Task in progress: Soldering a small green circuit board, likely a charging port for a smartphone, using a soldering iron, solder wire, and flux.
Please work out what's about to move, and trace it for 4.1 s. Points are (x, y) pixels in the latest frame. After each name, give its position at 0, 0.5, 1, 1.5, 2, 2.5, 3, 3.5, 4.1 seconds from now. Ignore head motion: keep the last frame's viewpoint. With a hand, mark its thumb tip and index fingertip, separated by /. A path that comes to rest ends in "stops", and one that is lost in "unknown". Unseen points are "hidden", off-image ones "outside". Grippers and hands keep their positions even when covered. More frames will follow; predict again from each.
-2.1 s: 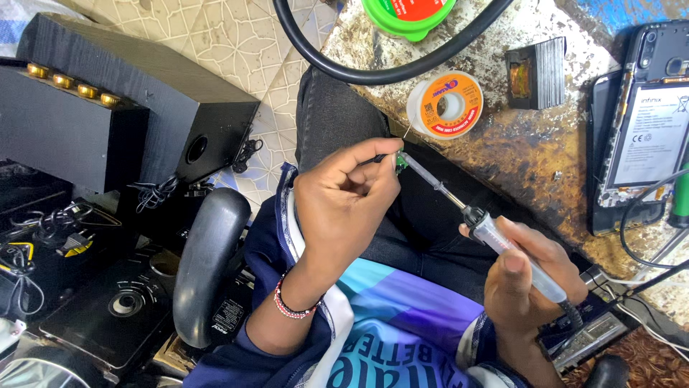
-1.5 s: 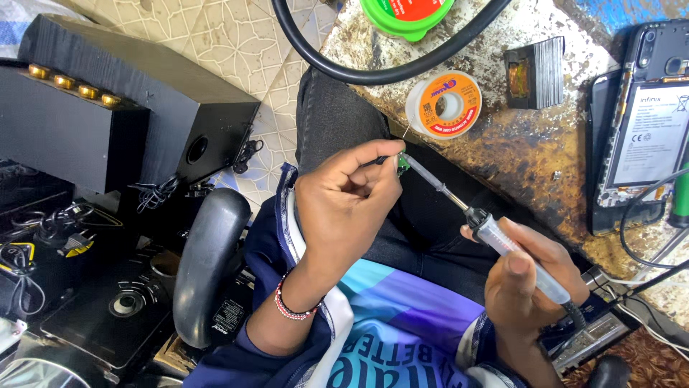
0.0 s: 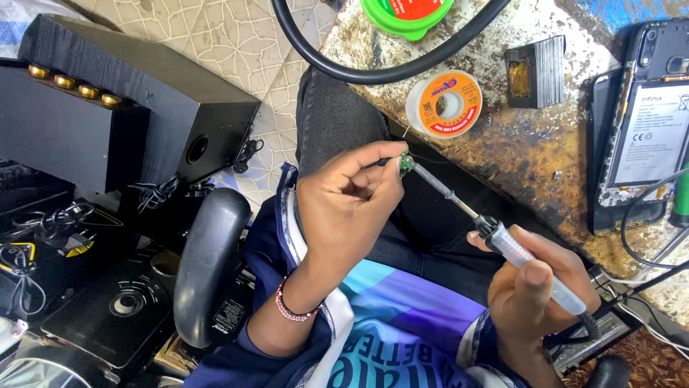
soldering iron with translucent handle: (489, 228) (486, 230) (484, 228) (499, 232) (489, 228) (492, 231) (527, 239) (484, 229) (534, 242)
small green circuit board: (406, 163) (408, 164) (408, 165) (410, 165) (409, 168) (410, 169) (414, 173) (448, 185) (480, 164)
left hand: (398, 166)/(402, 149) (399, 162)/(405, 147) (401, 164)/(405, 151) (401, 163)/(405, 150) (402, 167)/(409, 153) (401, 166)/(408, 153) (403, 166)/(411, 153) (432, 181)/(427, 155) (463, 173)/(454, 192)
right hand: (539, 263)/(520, 231) (535, 263)/(517, 237) (531, 261)/(518, 237) (550, 267)/(537, 236) (539, 264)/(524, 233) (544, 269)/(525, 233) (581, 298)/(568, 250) (448, 247)/(449, 242) (507, 298)/(505, 267)

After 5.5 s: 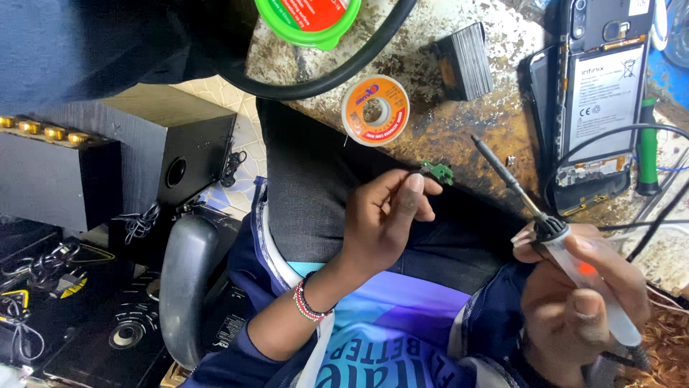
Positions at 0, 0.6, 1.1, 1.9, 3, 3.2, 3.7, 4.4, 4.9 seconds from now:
soldering iron with translucent handle: (550, 230) (553, 201) (537, 184) (542, 145) (525, 138) (523, 138) (519, 139) (540, 135) (576, 176)
left hand: (417, 181)/(436, 194) (416, 174)/(432, 200) (417, 174)/(430, 202) (413, 173)/(428, 205) (418, 170)/(425, 210) (418, 171)/(427, 206) (418, 171)/(426, 208) (417, 171)/(425, 209) (420, 172)/(430, 205)
right hand: (589, 296)/(580, 243) (612, 230)/(628, 204) (592, 199)/(602, 188) (610, 126)/(597, 140) (588, 91)/(592, 114) (592, 93)/(593, 118) (584, 95)/(591, 107) (617, 97)/(613, 113) (617, 247)/(618, 186)

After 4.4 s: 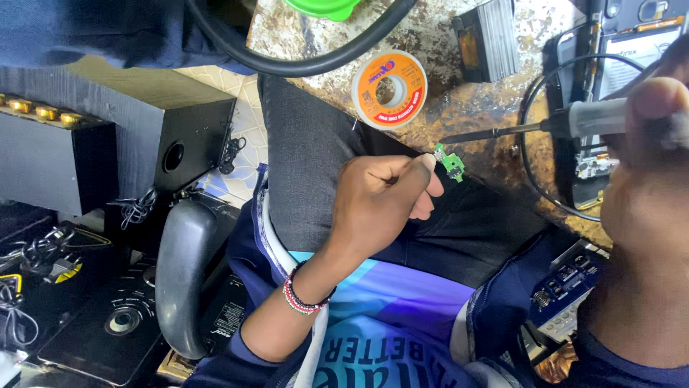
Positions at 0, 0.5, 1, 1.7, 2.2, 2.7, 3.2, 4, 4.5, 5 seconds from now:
soldering iron with translucent handle: (561, 123) (611, 164) (588, 172) (576, 173) (591, 187) (662, 241) (622, 313) (650, 371) outside outside
small green circuit board: (450, 163) (454, 164) (454, 166) (445, 144) (446, 145) (539, 293) (521, 360) outside outside outside
left hand: (431, 158)/(437, 199) (434, 159)/(442, 195) (428, 155)/(440, 194) (425, 135)/(443, 165) (429, 133)/(442, 164) (503, 314)/(512, 285) outside/(556, 349) outside/(548, 384) outside outside
right hand: (650, 81)/(641, 101) (657, 243)/(655, 176) (577, 215)/(590, 155) (599, 223)/(584, 166) (620, 236)/(598, 171) (585, 325)/(611, 282) (551, 354)/outside outside outside outside

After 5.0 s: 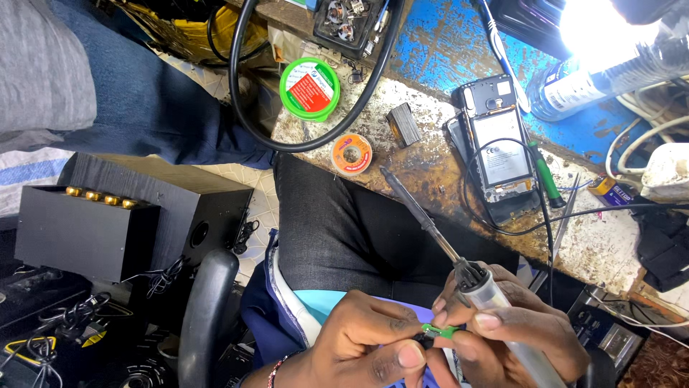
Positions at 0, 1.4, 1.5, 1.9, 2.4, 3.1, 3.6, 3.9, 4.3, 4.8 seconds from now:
soldering iron with translucent handle: (472, 277) (458, 184) (455, 182) (454, 181) (452, 181) (452, 182) (452, 182) (452, 182) (453, 182) (459, 181)
small green circuit board: (438, 331) (400, 201) stops
left hand: (415, 355)/(412, 382) (385, 197)/(398, 217) stops
right hand: (459, 334)/(481, 319) (505, 161)/(490, 179) (501, 160)/(486, 174) (497, 156)/(477, 171) (491, 156)/(477, 172) (494, 158)/(481, 172) (494, 158)/(479, 173) (494, 157)/(479, 174) (495, 157)/(478, 171) (506, 158)/(491, 172)

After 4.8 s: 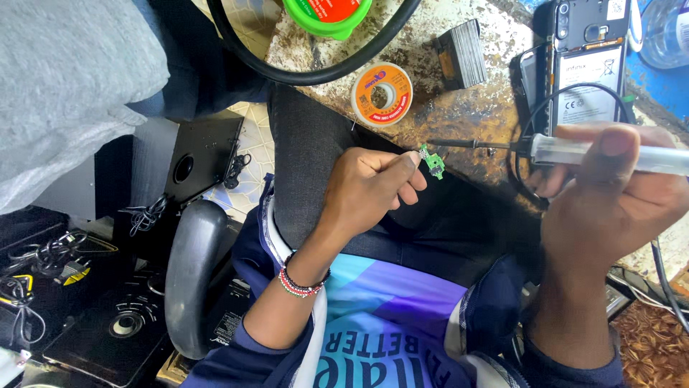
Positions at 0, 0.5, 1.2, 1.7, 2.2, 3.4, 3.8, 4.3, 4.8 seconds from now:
soldering iron with translucent handle: (525, 148) (544, 176) (522, 224) (531, 290) (528, 291) (489, 229) (555, 248) (558, 322) (523, 318)
small green circuit board: (433, 162) (433, 162) (480, 277) (475, 324) (475, 328) (453, 274) (414, 250) (411, 248) (406, 250)
left hand: (416, 156)/(422, 187) (415, 156)/(423, 187) (449, 294)/(461, 272) (444, 321)/(474, 301) (440, 327)/(475, 309) (434, 268)/(435, 259) (403, 247)/(402, 239) (395, 249)/(404, 242) (390, 254)/(398, 243)
right hand: (622, 127)/(571, 139) (611, 219)/(591, 184) (494, 293)/(531, 278) (479, 344)/(499, 329) (487, 339)/(485, 323) (447, 287)/(495, 279) (585, 330)/(585, 275) (579, 325)/(571, 332) (590, 344)/(565, 349)

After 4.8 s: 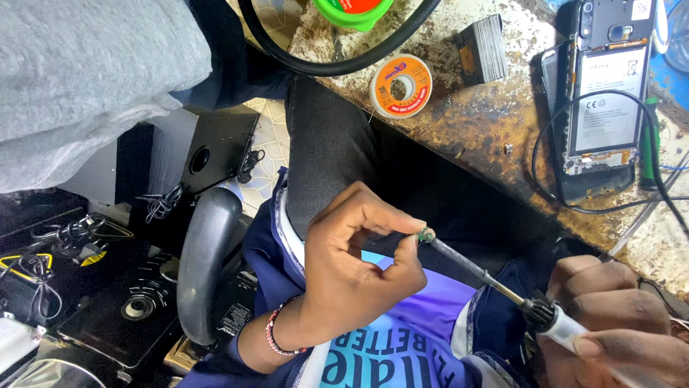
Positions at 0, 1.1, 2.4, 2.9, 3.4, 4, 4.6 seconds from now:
soldering iron with translucent handle: (540, 313) (543, 313) (577, 255) (563, 240) (573, 241) (595, 241) (593, 222)
small green circuit board: (424, 237) (426, 239) (434, 247) (469, 274) (477, 280) (488, 287) (489, 283)
left hand: (407, 241)/(417, 228) (407, 243)/(421, 232) (425, 243)/(421, 232) (447, 271)/(451, 250) (451, 279)/(464, 255) (456, 292)/(473, 269) (452, 305)/(470, 271)
right hand: (611, 339)/(583, 346) (581, 338)/(576, 344) (575, 278)/(566, 280) (484, 295)/(545, 294) (493, 301)/(563, 295) (508, 308)/(598, 298) (513, 297)/(597, 288)

